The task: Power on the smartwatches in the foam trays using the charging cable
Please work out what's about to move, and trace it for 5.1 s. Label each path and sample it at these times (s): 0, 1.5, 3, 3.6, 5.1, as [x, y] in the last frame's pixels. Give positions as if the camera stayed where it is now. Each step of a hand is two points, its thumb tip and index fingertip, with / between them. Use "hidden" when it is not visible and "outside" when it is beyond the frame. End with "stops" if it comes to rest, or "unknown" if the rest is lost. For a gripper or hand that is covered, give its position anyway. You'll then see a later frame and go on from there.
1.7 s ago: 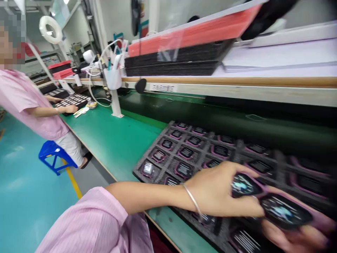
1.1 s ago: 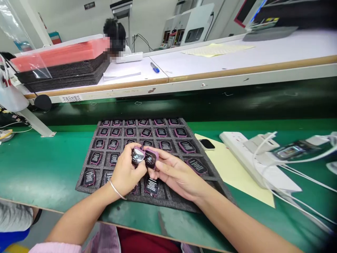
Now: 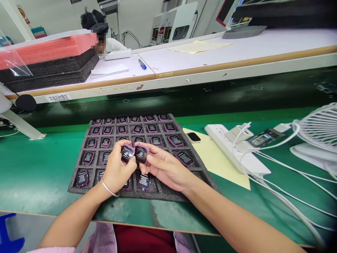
purple smartwatch body: [141, 154] [143, 153] [147, 150] [147, 150] [146, 154]
right hand: [146, 156]/[136, 145] [147, 154]/[137, 145] [145, 152]/[142, 143] [144, 155]/[141, 142] [149, 143]/[141, 146]

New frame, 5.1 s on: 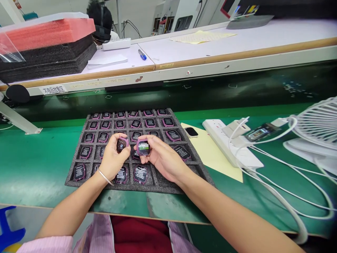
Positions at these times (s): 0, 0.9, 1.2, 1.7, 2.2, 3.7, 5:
purple smartwatch body: [122, 145] [124, 146] [124, 147] [125, 146] [125, 146] [131, 146] [131, 146]
right hand: [146, 137]/[139, 140] [146, 138]/[138, 140] [146, 138]/[138, 140] [145, 139]/[138, 140] [145, 139]/[137, 141] [147, 136]/[140, 139] [141, 152]/[140, 139]

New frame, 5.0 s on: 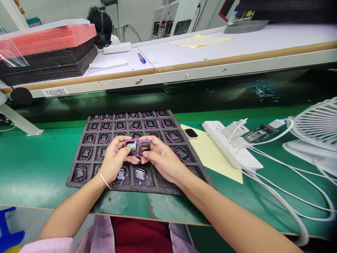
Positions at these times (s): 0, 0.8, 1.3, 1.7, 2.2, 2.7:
purple smartwatch body: [131, 147] [130, 147] hidden [84, 192] [123, 154] [127, 129]
purple smartwatch body: [145, 147] [143, 147] [138, 145] [140, 148] [144, 152] [178, 126]
right hand: [141, 153]/[140, 141] [141, 153]/[138, 139] [135, 154]/[134, 137] unknown

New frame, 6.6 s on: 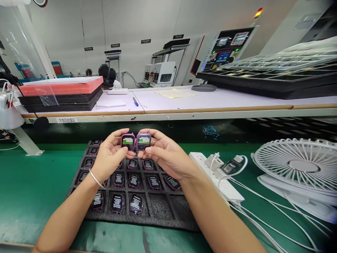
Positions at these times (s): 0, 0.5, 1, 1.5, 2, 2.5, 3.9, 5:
right hand: [143, 150]/[140, 134] [141, 147]/[141, 134] [145, 140]/[139, 133] [138, 145]/[137, 135] [141, 152]/[138, 135] [143, 138]/[136, 130] [144, 150]/[140, 131] [141, 149]/[137, 137]

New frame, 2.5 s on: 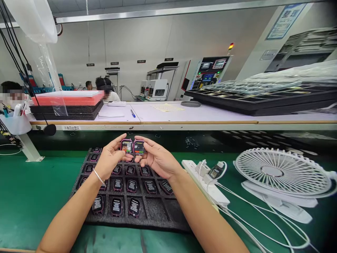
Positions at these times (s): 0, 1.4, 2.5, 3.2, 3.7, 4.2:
purple smartwatch body: [127, 146] [126, 144] [126, 147] [127, 147] [127, 151] [122, 206]
purple smartwatch body: [138, 148] [141, 145] [140, 149] [140, 148] [145, 153] [180, 220]
left hand: [128, 151]/[126, 134] [133, 150]/[126, 135] [132, 150]/[127, 140] [130, 150]/[127, 139] [128, 148]/[129, 143] [106, 194]/[117, 227]
right hand: [141, 144]/[134, 137] [141, 153]/[138, 138] [139, 152]/[136, 143] [139, 153]/[136, 142] [149, 144]/[140, 146] [183, 199]/[164, 231]

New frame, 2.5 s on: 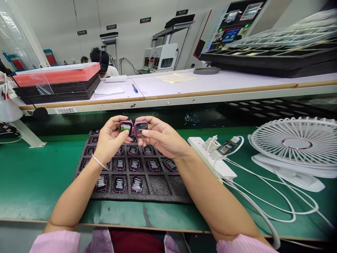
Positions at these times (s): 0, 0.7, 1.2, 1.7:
purple smartwatch body: [125, 128] [127, 128] [126, 132] [110, 217]
purple smartwatch body: [141, 129] [141, 128] [148, 133] [198, 225]
right hand: [141, 132]/[136, 122] [141, 133]/[137, 121] [152, 122]/[141, 126] [206, 201]/[172, 231]

